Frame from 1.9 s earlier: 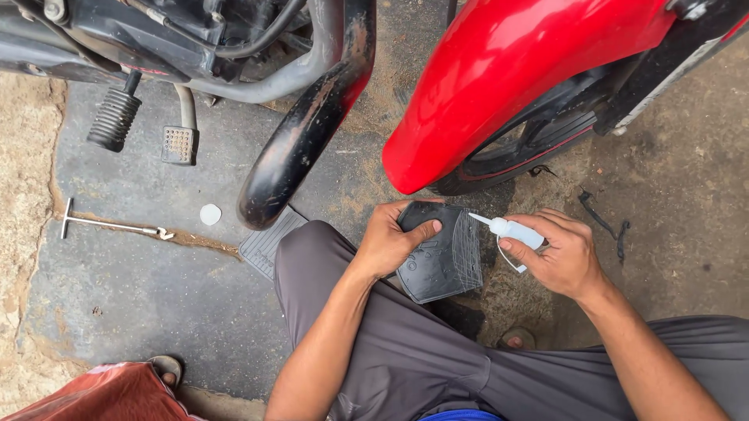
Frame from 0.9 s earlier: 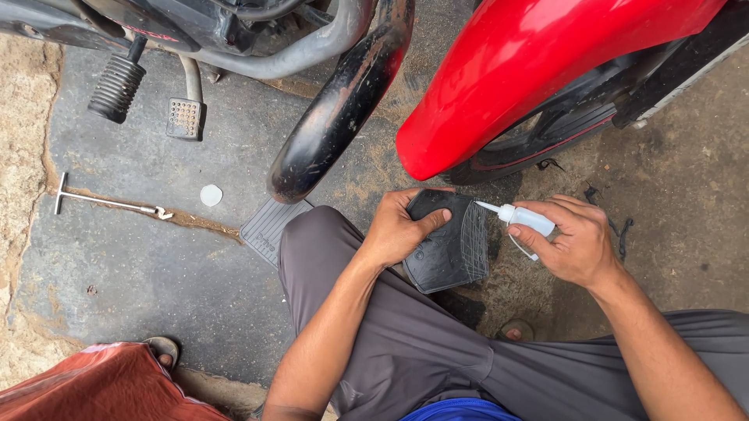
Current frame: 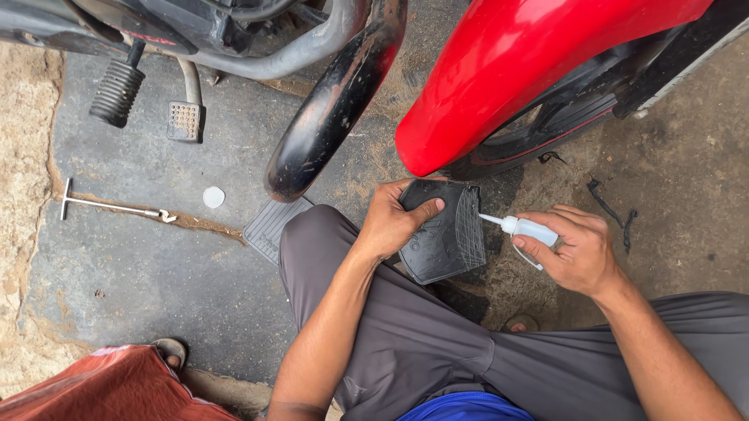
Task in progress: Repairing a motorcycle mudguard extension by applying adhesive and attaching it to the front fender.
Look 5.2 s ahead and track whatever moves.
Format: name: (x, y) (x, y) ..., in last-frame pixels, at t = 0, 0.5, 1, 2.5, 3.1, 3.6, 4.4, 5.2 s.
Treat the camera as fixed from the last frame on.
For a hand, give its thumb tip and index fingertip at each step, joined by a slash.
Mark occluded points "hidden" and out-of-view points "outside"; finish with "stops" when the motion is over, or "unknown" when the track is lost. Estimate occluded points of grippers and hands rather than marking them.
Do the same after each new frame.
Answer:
small white glue bottle: (527, 229) (536, 256) (536, 278) (526, 261) (540, 263) (557, 227) (545, 223) (534, 221)
left hand: (443, 204)/(446, 185) (447, 205)/(450, 184) (448, 205)/(451, 184) (452, 210)/(456, 190) (452, 209)/(455, 188) (454, 215)/(458, 193) (457, 218)/(461, 199) (456, 218)/(459, 205)
right hand: (514, 240)/(519, 216) (524, 268)/(527, 245) (523, 289)/(527, 265) (514, 273)/(516, 249) (528, 275)/(530, 252) (543, 238)/(545, 216) (532, 233)/(533, 212) (525, 234)/(525, 212)

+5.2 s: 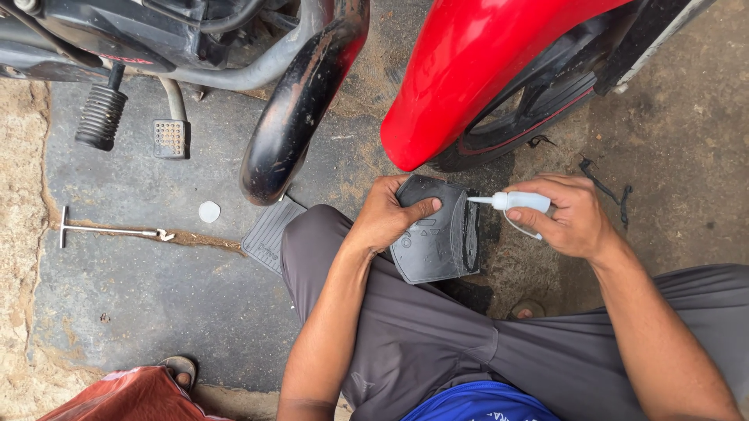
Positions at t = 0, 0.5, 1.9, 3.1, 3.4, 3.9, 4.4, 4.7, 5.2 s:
small white glue bottle: (520, 201) (527, 217) (522, 245) (517, 256) (513, 216) (514, 222) (511, 254) (519, 211) (520, 203)
right hand: (511, 215)/(510, 194) (517, 229)/(516, 208) (515, 255)/(512, 235) (511, 266)/(506, 245) (507, 232)/(501, 215) (512, 230)/(502, 216) (508, 261)/(497, 250) (516, 223)/(506, 213) (512, 216)/(507, 203)

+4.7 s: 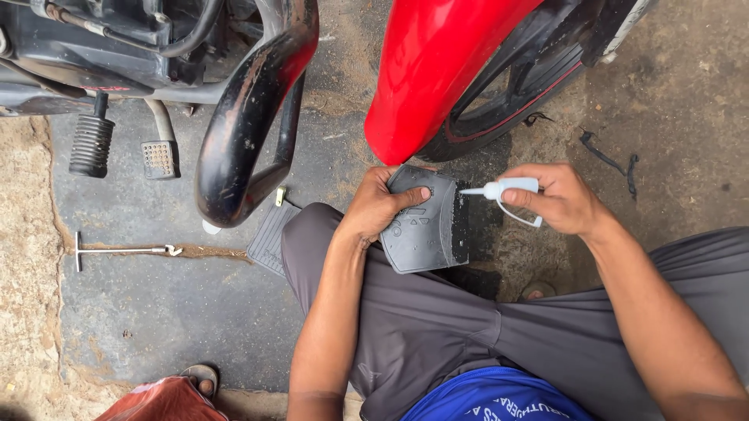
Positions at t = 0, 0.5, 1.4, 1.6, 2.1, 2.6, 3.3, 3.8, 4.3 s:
dark grey rubber mudguard flap: (425, 219) (425, 220) (423, 214) (423, 212) (422, 211) (420, 209) (419, 205) (412, 206) (397, 197)
small white glue bottle: (509, 187) (510, 180) (499, 235) (499, 225) (510, 232) (510, 233) (507, 231) (482, 186) (474, 182)
left hand: (432, 192)/(434, 173) (432, 196)/(435, 178) (429, 189)/(433, 163) (429, 189)/(432, 163) (425, 185)/(428, 161) (422, 182)/(424, 158) (419, 179)/(420, 156) (398, 184)/(403, 156) (382, 185)/(378, 165)
right hand: (506, 200)/(497, 191) (502, 193)/(497, 181) (494, 244)/(485, 233) (495, 233)/(486, 221) (503, 242)/(492, 232) (501, 240)/(492, 230) (497, 239)/(484, 228) (468, 194)/(474, 183) (473, 222)/(496, 204)

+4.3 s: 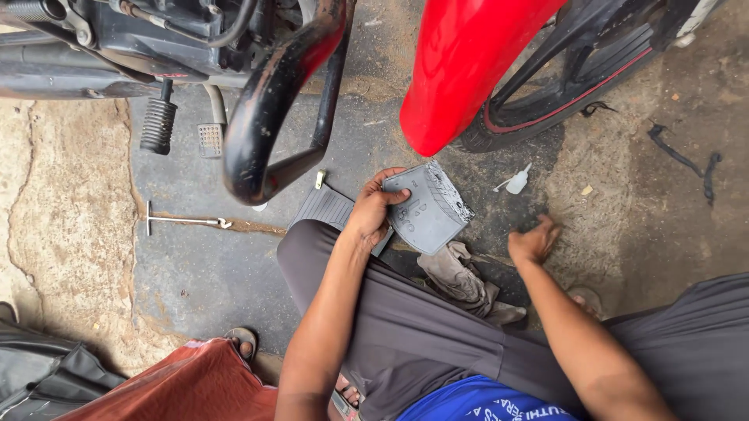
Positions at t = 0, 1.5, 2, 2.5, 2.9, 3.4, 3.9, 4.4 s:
dark grey rubber mudguard flap: (426, 207) (419, 185) (415, 185) (417, 181) (406, 187) (406, 192) (409, 193) (432, 197)
left hand: (411, 194)/(409, 172) (390, 139)/(400, 147) (355, 118)/(387, 117) (345, 159)/(369, 156) (330, 185)/(351, 182) (319, 216)/(336, 211) (379, 155)/(395, 147) (417, 136)/(429, 135)
right hand: (512, 232)/(540, 214) (444, 186)/(438, 184) (452, 184)/(443, 181) (451, 177)/(442, 170) (439, 186)/(430, 183) (440, 188)/(435, 179) (453, 171)/(443, 163) (457, 170)/(445, 170)

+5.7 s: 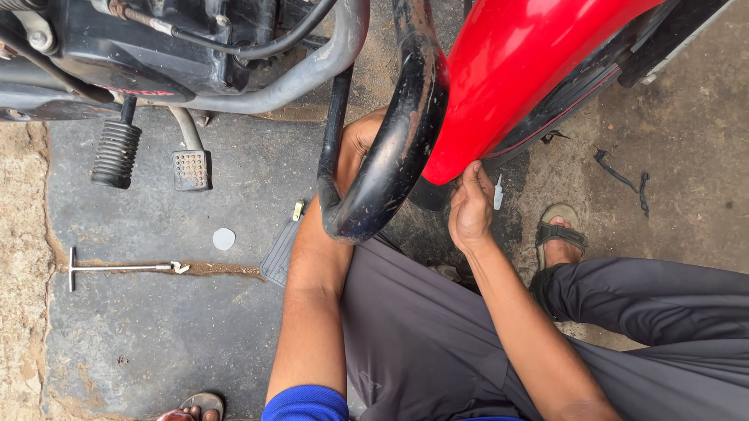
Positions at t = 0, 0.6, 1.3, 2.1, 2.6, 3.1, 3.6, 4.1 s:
dark grey rubber mudguard flap: (431, 192) (432, 193) (433, 192) (429, 187) (440, 188) (445, 192) (450, 188) (441, 190)
left hand: (417, 133)/(427, 127) (412, 128)/(427, 111) (420, 127)/(431, 95) (407, 126)/(422, 96) (429, 127)/(437, 102) (430, 128)/(419, 108) (436, 119)/(420, 104) (429, 126)/(435, 103)
right hand: (478, 162)/(456, 144) (476, 162)/(457, 147) (479, 162)/(458, 147) (476, 155)/(456, 150) (491, 150)/(465, 158) (496, 152)/(465, 158) (498, 148)/(472, 154) (489, 155)/(464, 145)

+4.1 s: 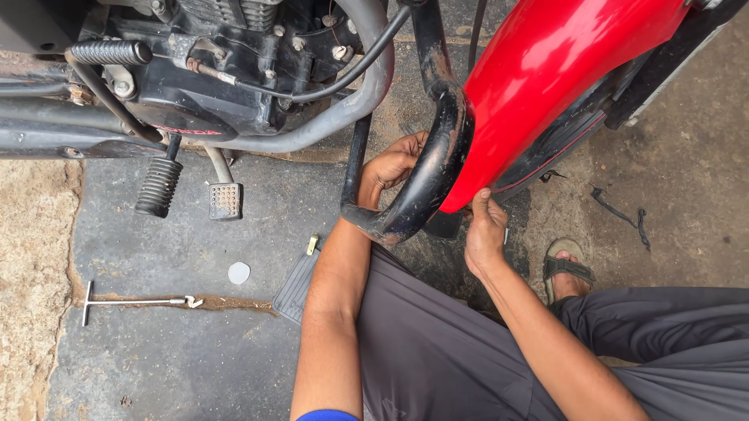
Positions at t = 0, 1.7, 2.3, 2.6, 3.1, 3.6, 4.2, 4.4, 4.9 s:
dark grey rubber mudguard flap: (444, 222) (436, 209) (437, 221) (437, 225) (437, 225) (436, 223) (431, 224) (429, 223) (423, 224)
left hand: (432, 166)/(436, 146) (430, 162)/(418, 130) (429, 164)/(434, 136) (428, 172)/(438, 145) (427, 167)/(427, 142) (401, 256)/(339, 220) (331, 288)/(315, 247) (331, 214)/(326, 213) (398, 175)/(398, 170)
right hand: (486, 190)/(463, 182) (735, 279)/outside (476, 192)/(454, 190) (477, 192)/(457, 185) (475, 193)/(457, 197) (477, 193)/(460, 199) (475, 194)/(459, 200) (472, 197)/(456, 200) (470, 205)/(456, 207)

